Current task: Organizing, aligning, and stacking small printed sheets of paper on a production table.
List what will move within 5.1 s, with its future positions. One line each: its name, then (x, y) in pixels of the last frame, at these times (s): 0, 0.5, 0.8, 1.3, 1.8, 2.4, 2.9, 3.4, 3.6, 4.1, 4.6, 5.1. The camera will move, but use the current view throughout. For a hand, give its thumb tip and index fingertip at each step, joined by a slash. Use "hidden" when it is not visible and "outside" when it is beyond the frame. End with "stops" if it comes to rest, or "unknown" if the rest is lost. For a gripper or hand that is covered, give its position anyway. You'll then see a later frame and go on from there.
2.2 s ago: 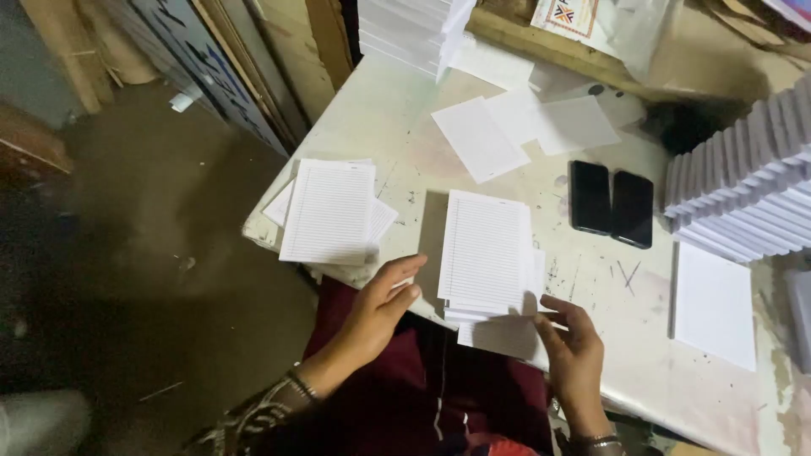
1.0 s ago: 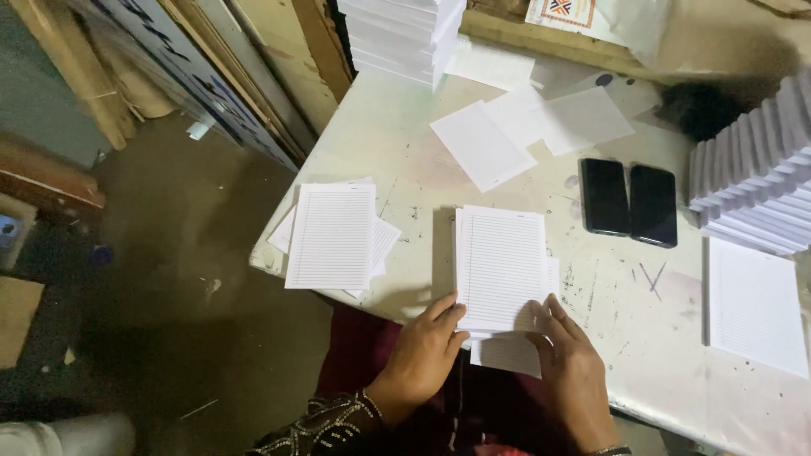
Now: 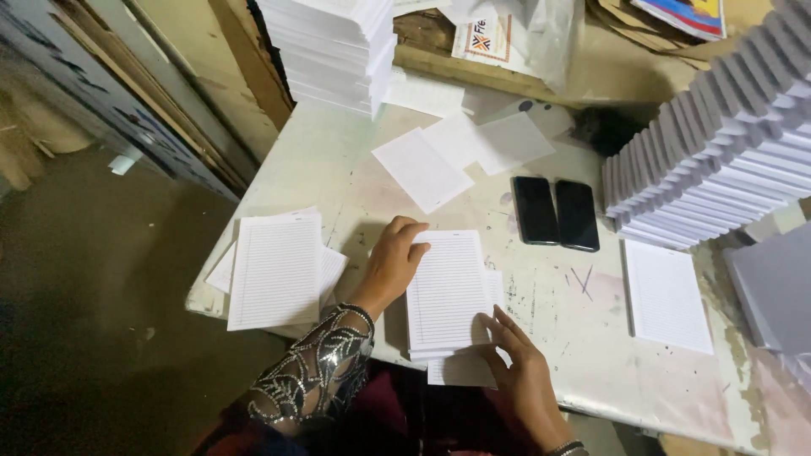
thick stack of lined paper sheets: (447, 291) (446, 290) (447, 291) (460, 297) (487, 331) (491, 328) (496, 396) (498, 385) (502, 375) (519, 334) (479, 338) (486, 313)
left hand: (424, 245)/(425, 225) (399, 324)/(390, 314) (435, 321)/(395, 314) (451, 318)/(435, 312) (470, 362)/(443, 344) (429, 390)/(428, 396) (416, 366)/(440, 368) (449, 387)/(418, 379) (462, 393)/(434, 420) (445, 364)/(444, 310) (442, 366)/(426, 285) (446, 343)/(424, 282)
right hand: (484, 357)/(483, 319) (506, 350)/(500, 324) (491, 349)/(488, 320) (561, 374)/(542, 374) (504, 397)/(468, 396) (500, 380)/(488, 397) (542, 445)/(548, 408) (553, 443)/(548, 413) (521, 391)/(539, 379) (530, 380)/(557, 333) (505, 372)/(535, 298) (506, 345)/(528, 312)

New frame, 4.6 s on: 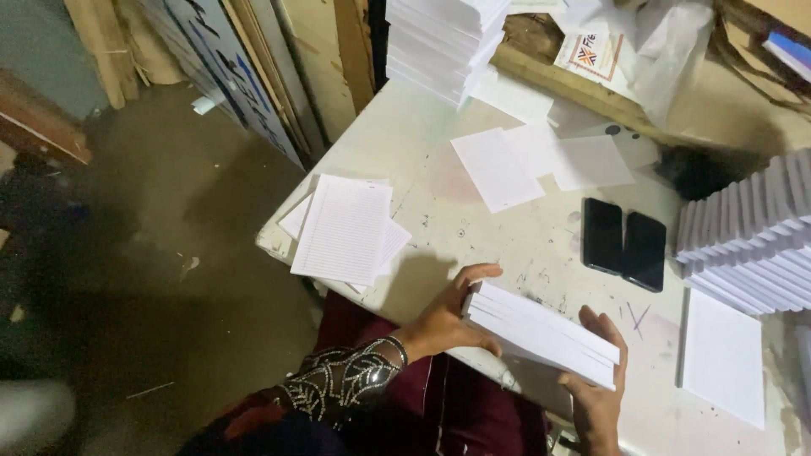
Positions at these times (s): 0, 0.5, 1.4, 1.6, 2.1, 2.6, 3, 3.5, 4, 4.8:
thick stack of lined paper sheets: (541, 337) (545, 318) (544, 325) stops
left hand: (498, 353)/(495, 275) (504, 334)/(491, 272) (505, 343)/(502, 269) (505, 334)/(502, 273) (506, 328)/(499, 278) (513, 331)/(498, 277) (510, 337)/(497, 279) (509, 332)/(497, 280) (494, 325)/(490, 279) (498, 324)/(510, 282)
right hand: (557, 377)/(598, 316) (551, 355)/(577, 331) (549, 361)/(590, 319) (549, 362)/(584, 328) (553, 361)/(585, 329) (542, 356)/(583, 330) (546, 357)/(590, 327) (545, 354)/(587, 321) (544, 360)/(579, 338) (549, 360)/(585, 329)

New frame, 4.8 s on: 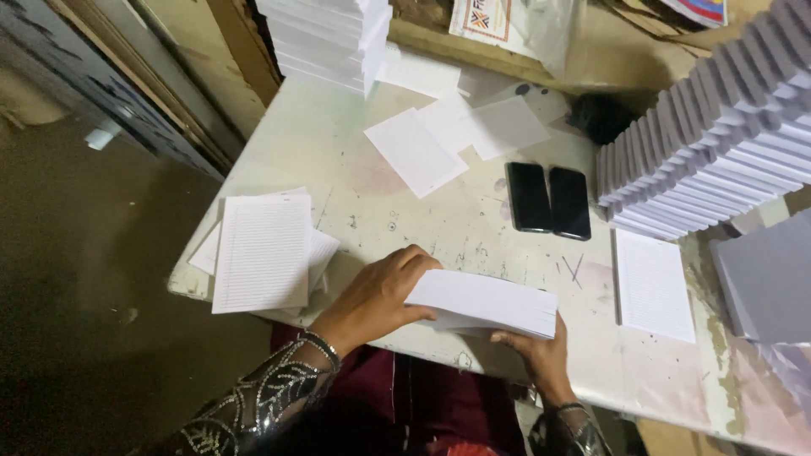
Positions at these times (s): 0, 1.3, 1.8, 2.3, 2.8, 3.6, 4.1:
thick stack of lined paper sheets: (485, 304) (451, 281) (453, 279) (460, 288) (470, 312) (456, 323) (452, 314)
left hand: (433, 316)/(435, 270) (434, 323)/(419, 278) (438, 320)/(421, 279) (428, 321)/(420, 277) (426, 316)/(417, 279) (446, 285)/(445, 265) (451, 279)/(455, 227)
right hand: (494, 335)/(523, 295) (442, 314)/(472, 265) (449, 314)/(474, 267) (466, 315)/(485, 266) (502, 316)/(510, 293) (483, 361)/(475, 362) (467, 364)/(456, 366)

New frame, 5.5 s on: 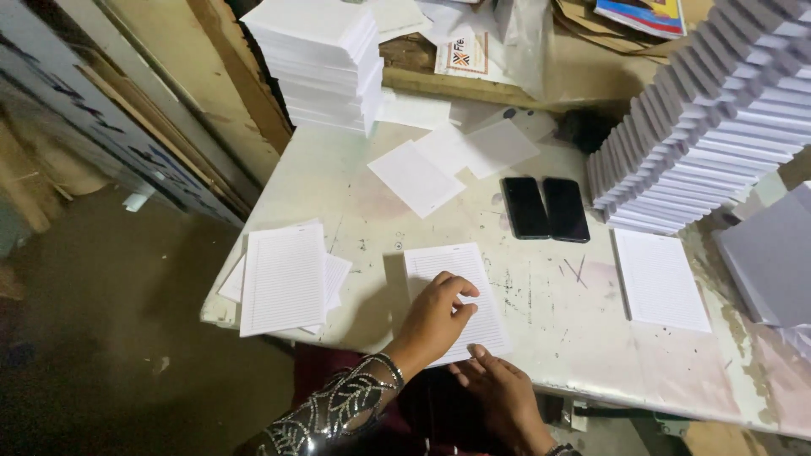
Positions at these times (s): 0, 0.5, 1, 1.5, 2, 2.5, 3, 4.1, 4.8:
thick stack of lined paper sheets: (456, 301) (453, 296) (451, 294) (452, 293) (449, 286) (459, 293) (453, 289) (451, 299) (443, 293)
left hand: (470, 306)/(475, 299) (462, 286)/(465, 280) (457, 286)/(461, 279) (454, 286)/(456, 272) (457, 287)/(441, 249) (456, 281)/(441, 247) (446, 292)/(441, 247) (446, 290)/(456, 281) (436, 283)/(444, 276)
right hand: (476, 349)/(468, 352) (512, 347)/(513, 348) (503, 338)/(505, 345) (507, 266)/(479, 246) (463, 284)/(461, 232) (368, 373)/(388, 288) (496, 290)/(485, 257) (499, 345)/(500, 353) (468, 356)/(479, 349)

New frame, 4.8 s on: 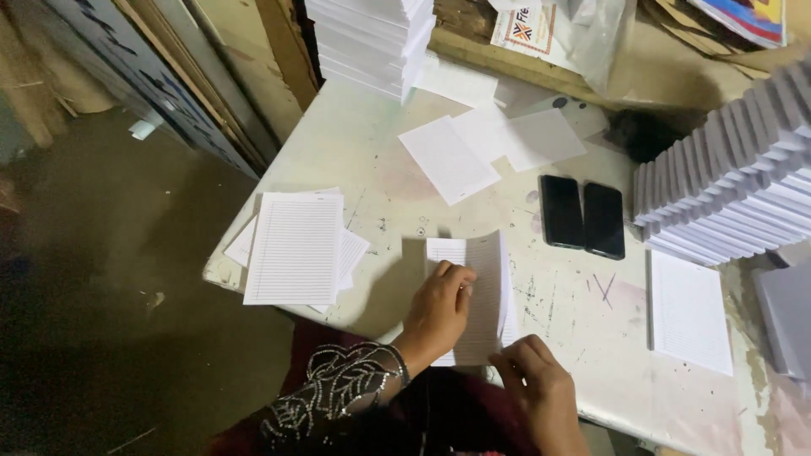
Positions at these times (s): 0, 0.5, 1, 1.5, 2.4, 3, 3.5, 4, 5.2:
left hand: (464, 288)/(474, 281) (478, 287)/(472, 270) (501, 307)/(472, 260) (494, 307)/(465, 258) (485, 305)/(430, 227) (487, 301)/(463, 283) stops
right hand: (487, 372)/(500, 367) (505, 360)/(514, 369) (478, 380)/(491, 372) (490, 373)/(496, 368) (508, 364)/(501, 367) stops

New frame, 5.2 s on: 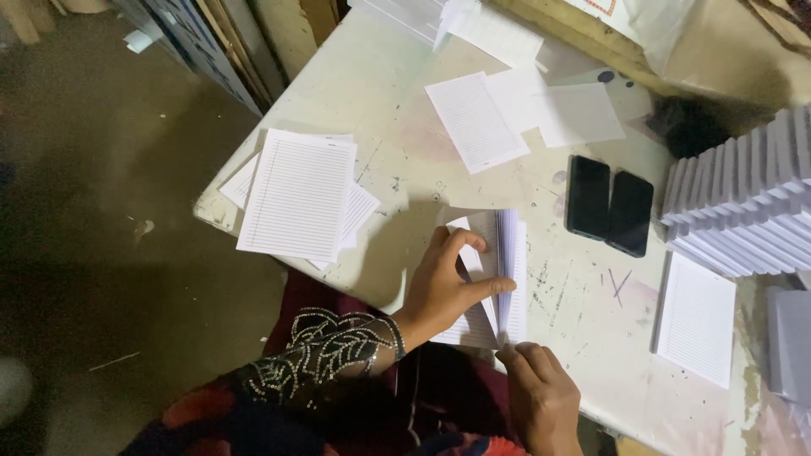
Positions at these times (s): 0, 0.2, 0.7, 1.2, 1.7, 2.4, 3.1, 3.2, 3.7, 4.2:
left hand: (510, 285)/(482, 255) (506, 283)/(481, 254) (497, 278)/(474, 222) (509, 285)/(485, 252) (500, 278)/(479, 232) (505, 280)/(487, 252) (490, 272)/(476, 219) (486, 272)/(485, 228) (503, 281)/(487, 246) (495, 274)/(479, 219)

